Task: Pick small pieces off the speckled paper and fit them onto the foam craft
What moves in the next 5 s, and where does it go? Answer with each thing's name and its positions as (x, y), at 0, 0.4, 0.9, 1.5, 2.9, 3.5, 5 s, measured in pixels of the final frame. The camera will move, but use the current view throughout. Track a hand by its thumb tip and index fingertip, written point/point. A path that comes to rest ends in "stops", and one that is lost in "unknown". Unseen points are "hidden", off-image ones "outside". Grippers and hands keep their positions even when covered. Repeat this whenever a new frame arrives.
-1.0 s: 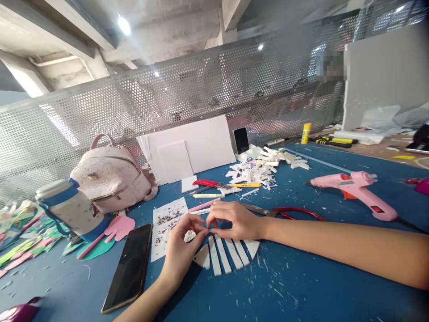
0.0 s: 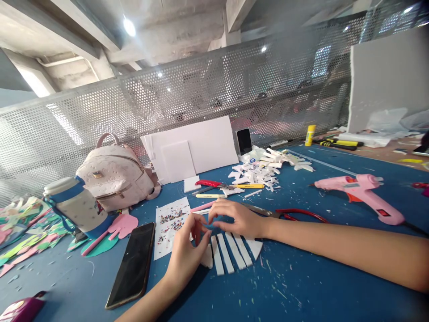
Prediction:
left hand: (208, 232)/(207, 227) (208, 230)/(206, 227) (207, 230)/(209, 227) (202, 227)/(205, 227) (179, 222)/(181, 225) (184, 226)/(184, 230) (187, 228)/(189, 229)

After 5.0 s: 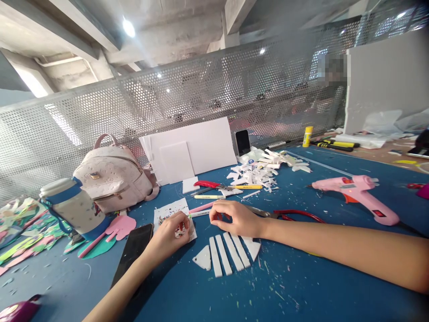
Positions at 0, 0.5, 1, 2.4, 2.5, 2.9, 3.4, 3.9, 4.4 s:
tiny decorative bead: hidden hidden hidden hidden hidden (161, 234) (172, 216) (203, 214) (205, 223)
left hand: (186, 230)/(187, 230) (184, 220)/(186, 225) (174, 214)/(162, 226) (156, 231)/(159, 235) (157, 232)/(159, 236) (158, 235)/(160, 239) (173, 217)/(170, 220) (202, 215)/(202, 213) (204, 222)/(203, 220)
right hand: (215, 222)/(214, 224) (214, 222)/(214, 224) (215, 223)/(214, 224) (215, 222)/(214, 224) (215, 222)/(214, 225) (214, 222)/(214, 224) (214, 221)/(214, 223) (216, 210)/(215, 211) (216, 212)/(216, 214)

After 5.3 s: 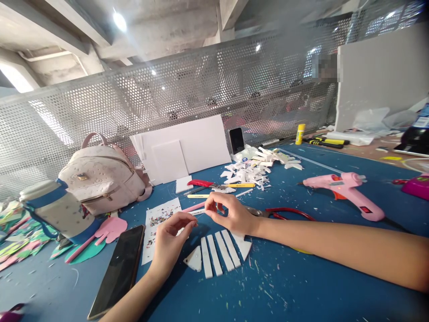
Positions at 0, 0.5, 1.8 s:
left hand: (194, 222)/(195, 222) (194, 222)/(189, 214) (194, 221)/(190, 215)

